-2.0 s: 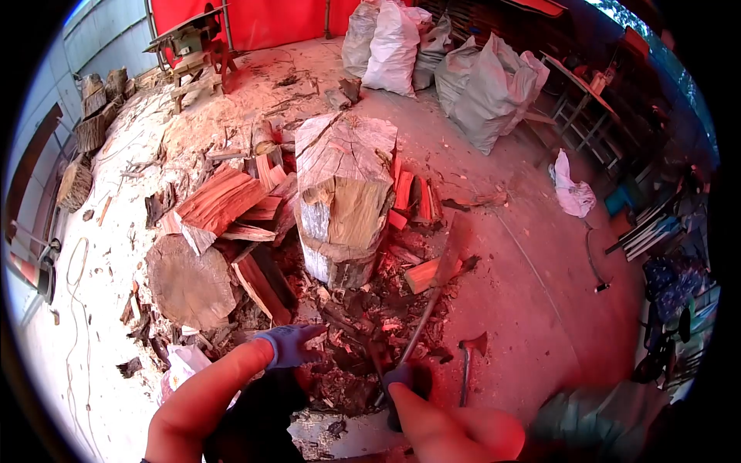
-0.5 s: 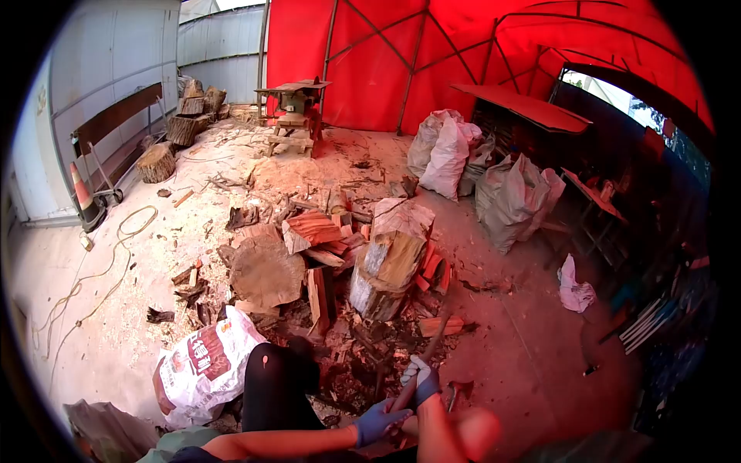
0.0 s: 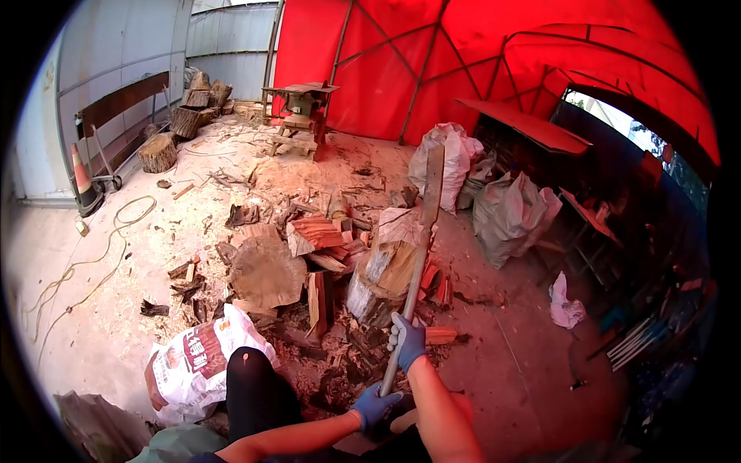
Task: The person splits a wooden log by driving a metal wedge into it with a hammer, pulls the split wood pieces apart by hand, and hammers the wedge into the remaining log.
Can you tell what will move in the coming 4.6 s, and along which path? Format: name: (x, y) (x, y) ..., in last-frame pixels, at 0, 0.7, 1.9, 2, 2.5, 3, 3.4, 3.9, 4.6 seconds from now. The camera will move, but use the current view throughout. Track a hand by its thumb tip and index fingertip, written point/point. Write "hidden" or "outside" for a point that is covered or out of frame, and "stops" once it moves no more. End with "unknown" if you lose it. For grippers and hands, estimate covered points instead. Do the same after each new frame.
long metal-handled splitting blade: (416, 278) (385, 274) (384, 269) (372, 280) (376, 275) (373, 279) (372, 276) (367, 284) (384, 276)
left hand: (401, 397)/(395, 398) (373, 387)/(367, 389) (383, 355)/(385, 352) (373, 383)/(372, 386) (372, 382)/(368, 382) (368, 381)/(359, 378) (368, 380)/(359, 378) (359, 387)/(354, 384) (397, 377)/(391, 378)
right hand: (393, 317)/(398, 321) (359, 326)/(365, 334) (373, 288)/(377, 294) (355, 323)/(359, 328) (354, 316)/(360, 326) (356, 310)/(358, 322) (356, 309)/(358, 322) (351, 314)/(356, 326) (379, 320)/(380, 316)

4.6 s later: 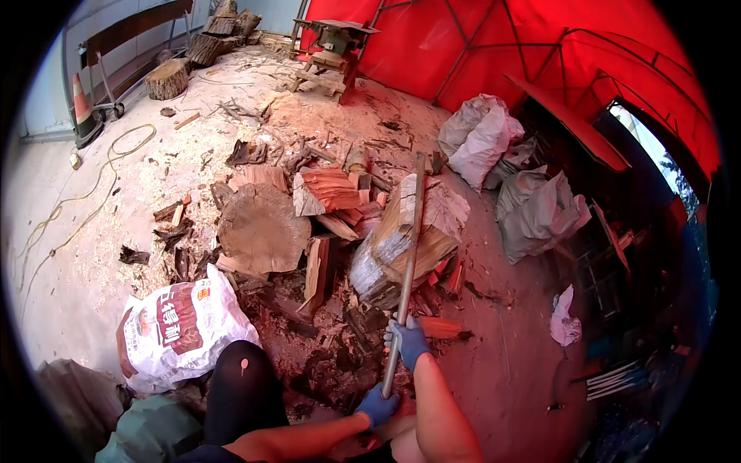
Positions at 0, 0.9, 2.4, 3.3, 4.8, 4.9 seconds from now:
hatchet with silver handle: (446, 411) (446, 411) (446, 411) (464, 398) (421, 243) (428, 241)
short sledgehammer with dark handle: hidden hidden (472, 351) (453, 335) (421, 265) (430, 262)
left hand: (399, 393)/(392, 391) (403, 300)/(397, 281) (474, 373)/(473, 364) (448, 369)/(455, 354) (438, 301)/(416, 306) (430, 289)/(414, 296)
right hand: (391, 321)/(393, 315) (378, 407)/(384, 410) (503, 386)/(491, 379) (446, 406)/(442, 408) (405, 337)/(408, 313) (419, 337)/(416, 313)

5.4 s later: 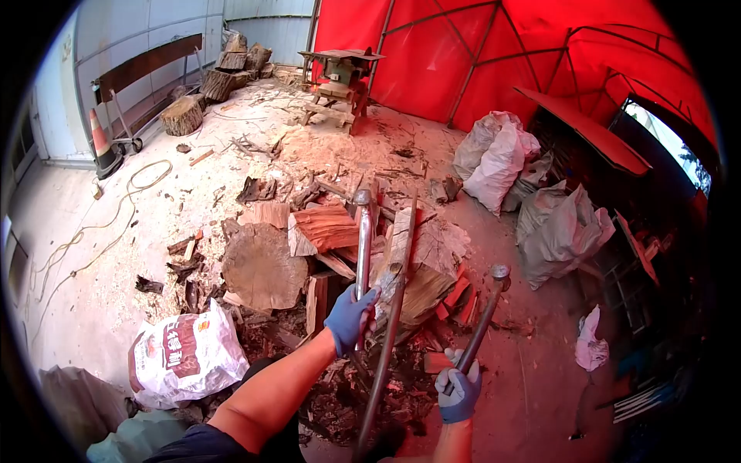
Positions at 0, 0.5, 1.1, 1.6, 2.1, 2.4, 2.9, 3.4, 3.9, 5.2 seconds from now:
hatchet with silver handle: (364, 255) (388, 257) (395, 258) stops
short sledgehammer with dark handle: (480, 326) (464, 312) (439, 268) (443, 240) (443, 196) (423, 208) (413, 232) (415, 228) (426, 240) (421, 225)
left hand: (381, 289)/(377, 299) (402, 283)/(395, 307) (410, 292)/(404, 300) (410, 293)/(402, 299) (412, 295)/(404, 300) (415, 292)/(407, 296) (410, 292)/(403, 295) (409, 291)/(401, 294) (410, 295)/(402, 299) (409, 295)/(398, 300)
right hand: (454, 372)/(461, 354) (447, 365)/(451, 346) (426, 313)/(419, 315) (436, 278)/(430, 290) (436, 230)/(431, 246) (430, 233)/(427, 254) (421, 249)/(417, 272) (424, 240)/(423, 269) (433, 251)/(428, 284) (437, 236)/(435, 255)

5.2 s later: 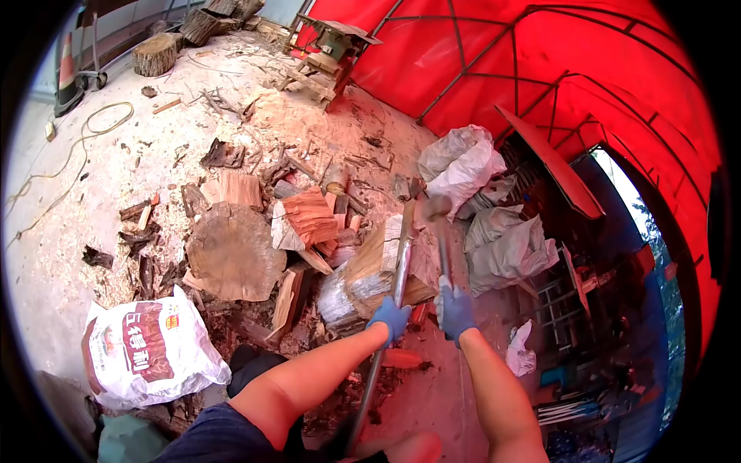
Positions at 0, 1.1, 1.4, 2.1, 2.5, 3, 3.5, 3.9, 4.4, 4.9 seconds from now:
hatchet with silver handle: (402, 272) (401, 273) (403, 272) (402, 273) (400, 277) (398, 280) (399, 280) (396, 282) (394, 284) (392, 286)
short sledgehammer with dark handle: (445, 257) (562, 206) (432, 269) (437, 260) (517, 234) (428, 273) (449, 256) (490, 252) (459, 262) (424, 272)
left hand: (409, 310)/(394, 312) (408, 307)/(395, 309) (407, 307)/(393, 307) (406, 311)/(387, 308) (404, 315)/(387, 306) (398, 319)/(390, 315) (395, 322)/(389, 317) (395, 323)/(391, 317) (398, 316)/(390, 317) (398, 317)/(389, 319)
right hand: (461, 271)/(452, 285) (562, 233)/(532, 256) (441, 279)/(433, 303) (456, 271)/(444, 291) (525, 264)/(500, 291) (439, 286)/(431, 315) (458, 278)/(442, 296) (488, 279)/(468, 303) (468, 281)/(449, 308) (434, 284)/(421, 313)

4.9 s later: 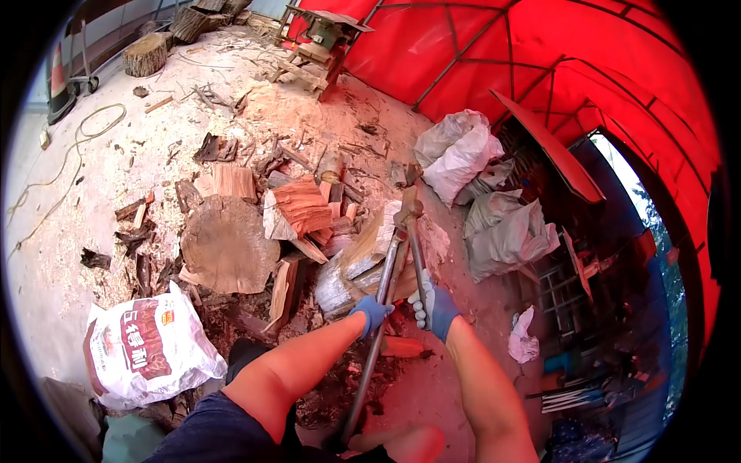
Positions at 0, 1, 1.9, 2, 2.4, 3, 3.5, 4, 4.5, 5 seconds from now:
long metal-handled splitting blade: (377, 338) (377, 338) (377, 338) (377, 338) (423, 313) (431, 314) (424, 321) (416, 319) (407, 308) (487, 334)
hatchet with silver handle: (387, 273) (380, 282) (382, 282) (382, 280) (380, 279) (336, 247) (343, 295) (403, 276) (398, 261) (388, 265)
short sledgehammer with dark handle: (418, 257) (405, 267) hidden hidden hidden hidden hidden hidden hidden hidden
left hand: (394, 305)/(385, 307) (391, 308)/(384, 312) (384, 311)/(378, 315) (380, 309)/(375, 311) (372, 318)/(361, 304) (305, 244)/(299, 239) (330, 326)/(315, 329) (388, 314)/(378, 322) (391, 289)/(386, 298) (381, 298)/(373, 299)
right hand: (428, 270)/(416, 300) (416, 279)/(402, 307) (381, 372)/(378, 377) (377, 369)/(374, 375) (357, 382)/(357, 385) (369, 383)/(369, 383) (368, 373)/(369, 378) (366, 369)/(368, 373) (365, 367)/(366, 370) (454, 366)/(433, 362)

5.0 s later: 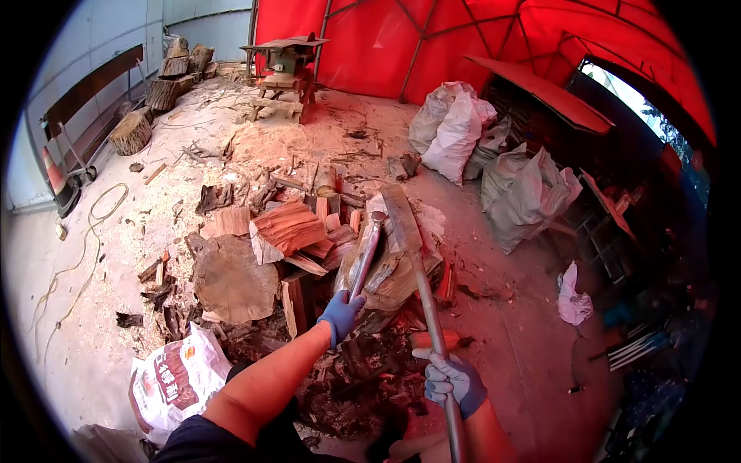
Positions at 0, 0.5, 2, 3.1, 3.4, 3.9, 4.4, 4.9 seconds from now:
long metal-handled splitting blade: (431, 318) (445, 349) (370, 349) stops
hatchet with silver handle: (364, 260) (367, 256) (443, 224) (381, 269) (449, 193) (373, 296) (370, 299) (390, 311)
split wood slab with pale top: (358, 249) (358, 249) (355, 248) (351, 250) (353, 249) (349, 247) (349, 249) (329, 241)
left hand: (364, 296)/(358, 299) (365, 286)/(362, 294) (332, 281)/(327, 273) (326, 291)/(323, 283) (332, 291)/(329, 283) (331, 290)/(327, 282) (332, 289)/(330, 281) (335, 283)/(335, 280)
right hand: (439, 358)/(417, 355) (427, 361)/(426, 361) (409, 264)/(397, 269) (377, 286)/(363, 307) (426, 242)/(405, 254) (373, 313)/(363, 335) (371, 308)/(361, 326) (387, 337)/(384, 354)

